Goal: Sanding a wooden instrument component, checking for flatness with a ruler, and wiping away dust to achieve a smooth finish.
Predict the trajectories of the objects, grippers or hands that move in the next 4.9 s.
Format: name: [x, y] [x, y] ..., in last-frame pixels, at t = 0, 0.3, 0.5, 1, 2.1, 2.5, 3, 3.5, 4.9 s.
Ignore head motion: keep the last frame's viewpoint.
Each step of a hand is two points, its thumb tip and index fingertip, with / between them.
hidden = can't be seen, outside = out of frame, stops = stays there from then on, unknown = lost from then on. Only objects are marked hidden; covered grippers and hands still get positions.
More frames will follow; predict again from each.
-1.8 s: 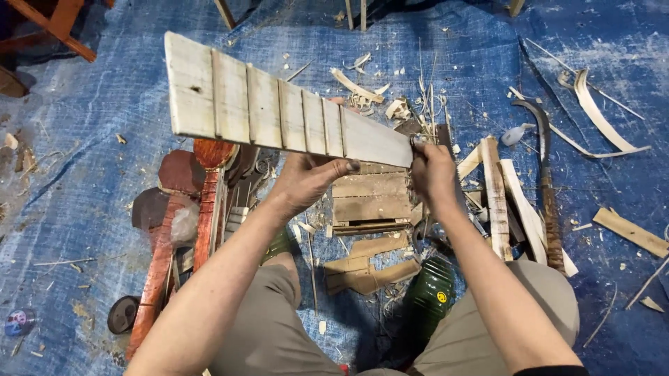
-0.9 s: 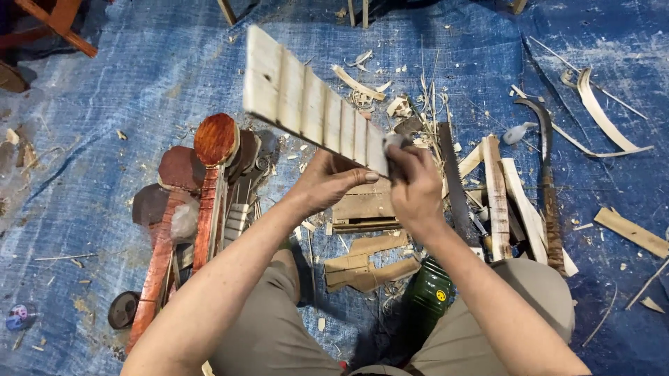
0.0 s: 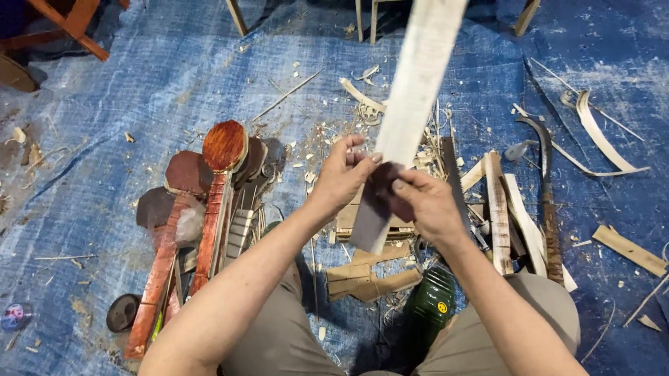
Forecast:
pale wooden fretboard: [406, 117] [432, 145] [441, 129] [442, 140] [424, 165] [439, 195] [443, 154] [446, 151] [423, 145]
small sandpaper piece: [388, 190] [422, 169] [434, 166] [402, 166] [390, 175] [536, 116] [488, 109] [391, 179] [378, 187]
left hand: [381, 157]/[362, 142] [397, 193]/[394, 190] [390, 182]/[393, 170] [383, 191]/[392, 165] [362, 217]/[368, 185] [370, 232]/[381, 203] [370, 210]/[381, 178] [374, 207]/[381, 179] [362, 185]/[372, 174]
right hand: [396, 181]/[395, 176] [430, 159]/[430, 159] [445, 151]/[445, 151] [421, 174]/[398, 164] [412, 184]/[388, 172] [529, 150]/[520, 122] [500, 130]/[481, 118] [412, 177]/[394, 165] [401, 187]/[368, 180]

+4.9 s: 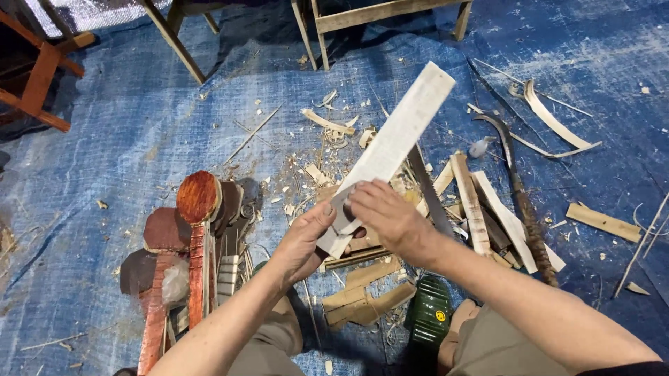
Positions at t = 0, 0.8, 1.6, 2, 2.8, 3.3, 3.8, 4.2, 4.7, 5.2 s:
pale wooden fretboard: [385, 160] [378, 160] [378, 170] [408, 202] [395, 182] [380, 170] [400, 196] [381, 169] [395, 189] [396, 185]
small sandpaper piece: [349, 207] [347, 209] [346, 217] [469, 122] [444, 123] [339, 217] [440, 133] [353, 200] [416, 147] [414, 136]
left hand: [334, 207]/[343, 194] [327, 203]/[342, 197] [327, 206]/[340, 203] [352, 221]/[370, 219] [331, 200]/[357, 211] [308, 194]/[341, 201] [334, 204]/[363, 216] [314, 193]/[344, 201] [335, 203]/[361, 211] [339, 213]/[358, 217]
right hand: [371, 203]/[340, 202] [361, 203]/[341, 201] [358, 215]/[338, 218] [483, 136]/[466, 120] [458, 141]/[443, 125] [354, 222]/[336, 217] [451, 150]/[438, 135] [372, 205]/[349, 191] [425, 160]/[419, 147] [428, 147]/[416, 136]

